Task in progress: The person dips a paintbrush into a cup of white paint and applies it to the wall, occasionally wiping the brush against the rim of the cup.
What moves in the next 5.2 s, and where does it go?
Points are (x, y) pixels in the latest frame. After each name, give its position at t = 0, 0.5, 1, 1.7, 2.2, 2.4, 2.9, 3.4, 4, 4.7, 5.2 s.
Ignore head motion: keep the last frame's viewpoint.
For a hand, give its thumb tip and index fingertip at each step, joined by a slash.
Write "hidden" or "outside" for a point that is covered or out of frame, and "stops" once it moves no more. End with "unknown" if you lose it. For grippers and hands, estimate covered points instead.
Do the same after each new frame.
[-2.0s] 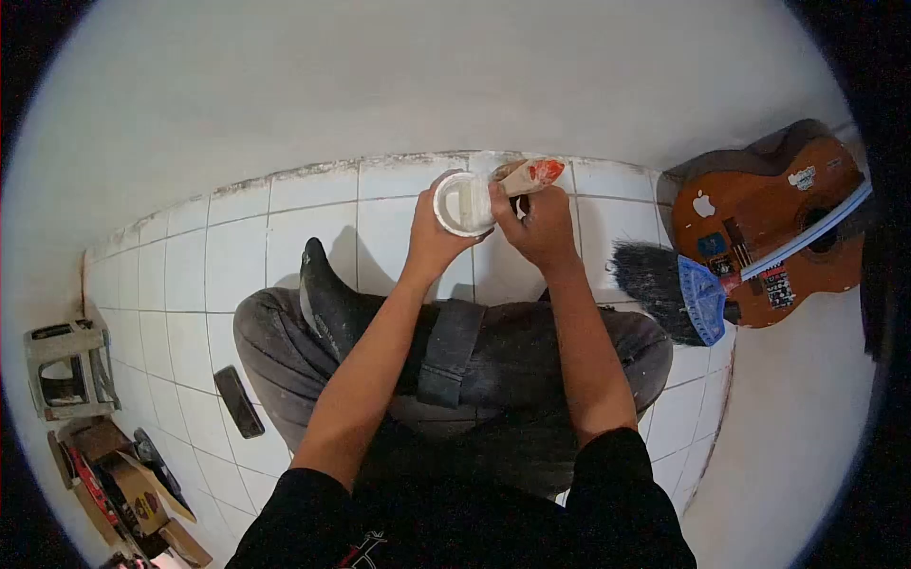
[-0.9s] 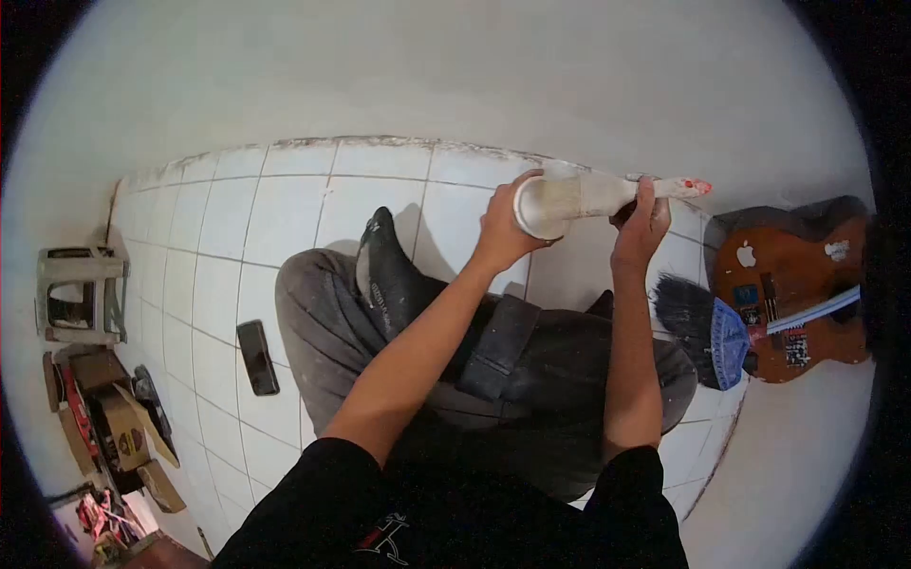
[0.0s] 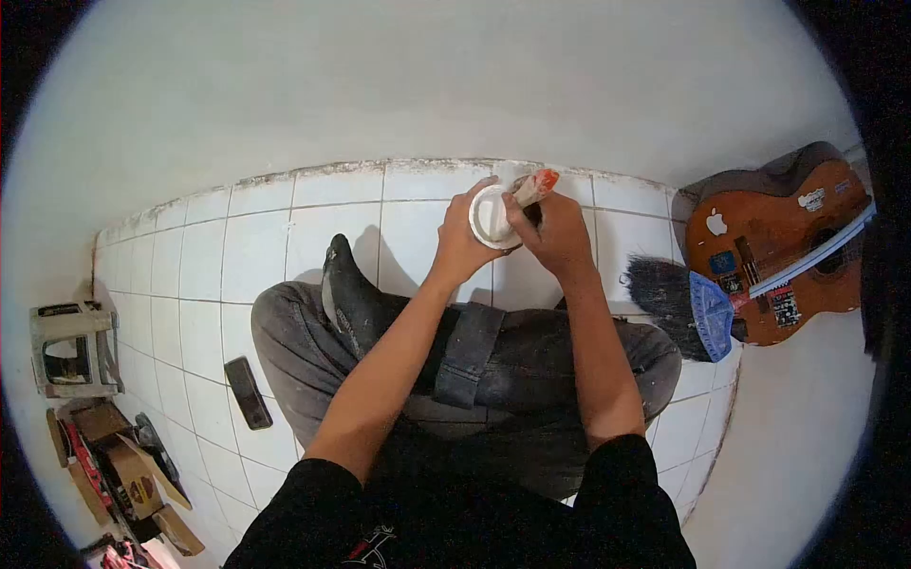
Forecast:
paintbrush with orange-tipped handle: (524, 196) (520, 197) (572, 184) (705, 170) (726, 156) (725, 152) (697, 151) (712, 144) (722, 156) (697, 166) (670, 169)
right hand: (502, 205)/(519, 186) (502, 206)/(518, 177) (610, 165)/(595, 172) (718, 196)/(707, 165) (729, 173)/(723, 151) (730, 169)/(724, 146) (703, 158)/(692, 141) (712, 152)/(708, 137) (723, 163)/(713, 146) (689, 165)/(684, 159) (667, 169)/(656, 165)

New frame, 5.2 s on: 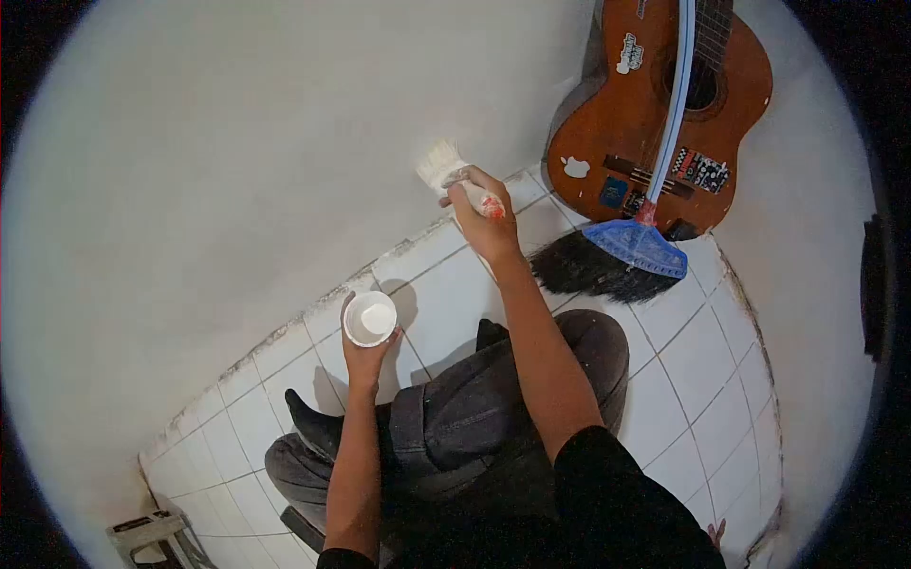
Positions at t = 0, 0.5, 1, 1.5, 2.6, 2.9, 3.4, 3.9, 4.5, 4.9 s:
paintbrush with orange-tipped handle: (460, 181) (415, 213) (355, 288) (357, 293) (464, 197) (445, 208) (430, 177) (433, 202) (426, 198) (437, 214)
right hand: (451, 187)/(449, 187) (411, 204)/(410, 190) (354, 304)/(374, 295) (356, 310)/(372, 296) (480, 186)/(463, 179) (433, 208)/(429, 201) (428, 187)/(421, 180) (418, 200)/(413, 201) (423, 208)/(415, 209) (425, 221)/(426, 222)

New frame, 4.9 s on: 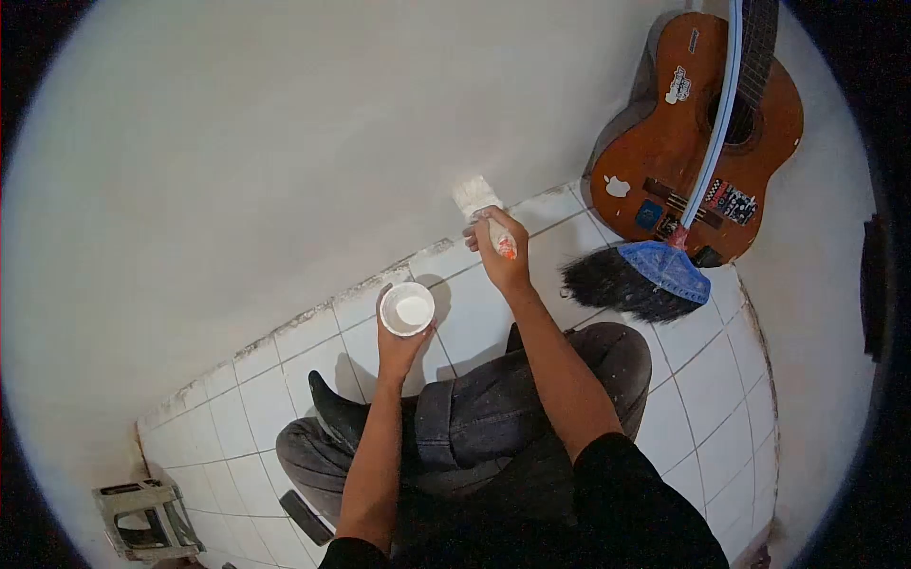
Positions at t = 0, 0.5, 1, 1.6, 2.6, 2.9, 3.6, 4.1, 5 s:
paintbrush with orange-tipped handle: (487, 216) (489, 216) (487, 201) (493, 209) (496, 219) (479, 219) (407, 284) (403, 290) (488, 214)
right hand: (475, 221)/(475, 222) (475, 211)/(468, 211) (483, 206)/(475, 205) (488, 210)/(479, 210) (481, 213)/(477, 218) (469, 222)/(469, 221) (405, 301)/(417, 291) (401, 305)/(415, 296) (523, 197)/(495, 191)

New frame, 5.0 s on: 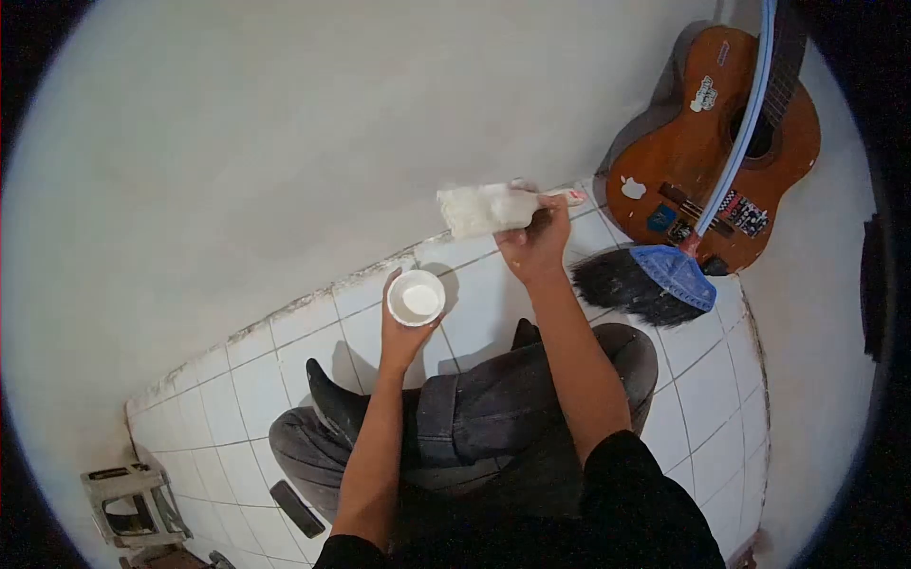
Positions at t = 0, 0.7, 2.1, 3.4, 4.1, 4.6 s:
paintbrush with orange-tipped handle: (508, 206) (584, 137) (571, 179) (416, 270) stops
right hand: (546, 191)/(517, 182) (597, 142)/(597, 113) (565, 170)/(557, 163) (413, 289)/(425, 274) (415, 279)/(426, 264) (415, 281)/(422, 262)

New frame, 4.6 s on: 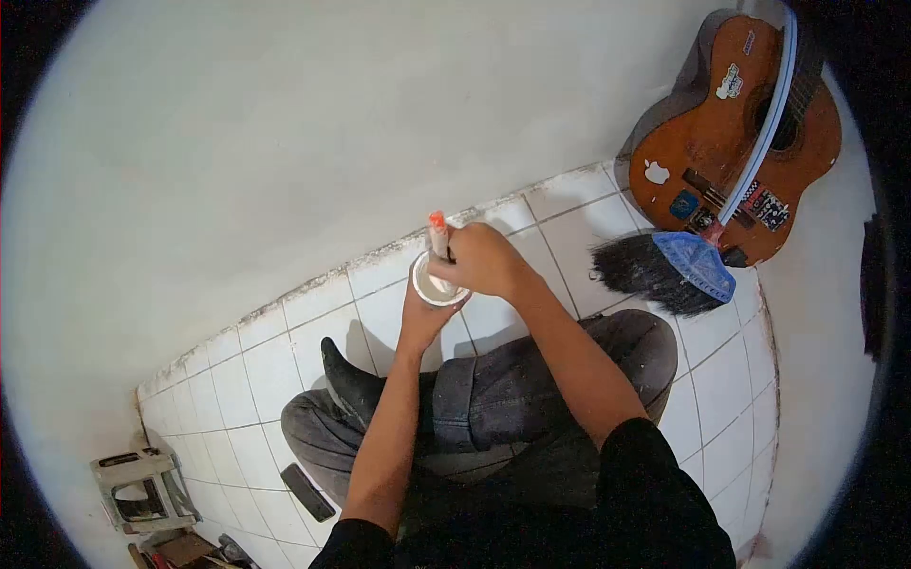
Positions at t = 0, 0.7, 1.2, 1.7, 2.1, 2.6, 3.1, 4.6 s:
paintbrush with orange-tipped handle: (440, 249) (518, 181) (608, 142) (577, 163) (599, 129) (592, 172) (600, 132) (607, 159)
right hand: (435, 261)/(443, 242) (550, 161)/(528, 159) (618, 151)/(609, 124) (575, 161)/(565, 150) (606, 138)/(594, 118) (581, 157)/(574, 156) (597, 138)/(589, 116) (597, 151)/(606, 140)

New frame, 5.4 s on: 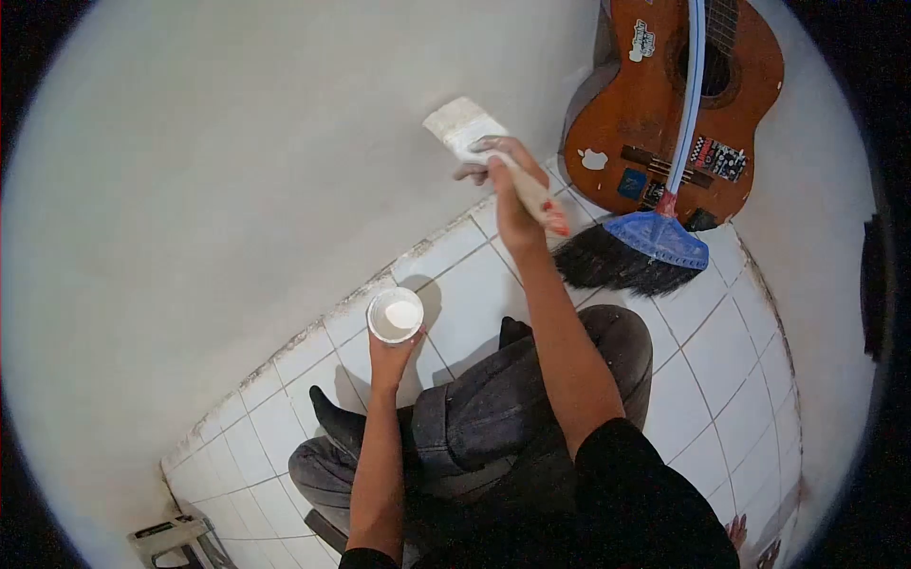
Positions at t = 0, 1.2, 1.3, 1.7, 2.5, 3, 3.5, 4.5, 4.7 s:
paintbrush with orange-tipped handle: (492, 156) (380, 288) (380, 290) (419, 231) (511, 185) (505, 155) (489, 178) (531, 147) (534, 167)
right hand: (488, 158)/(477, 149) (380, 300)/(389, 288) (379, 302)/(389, 289) (412, 217)/(409, 215) (506, 175)/(497, 180) (504, 154)/(495, 141) (477, 169)/(467, 169) (528, 143)/(519, 124) (524, 158)/(525, 141)

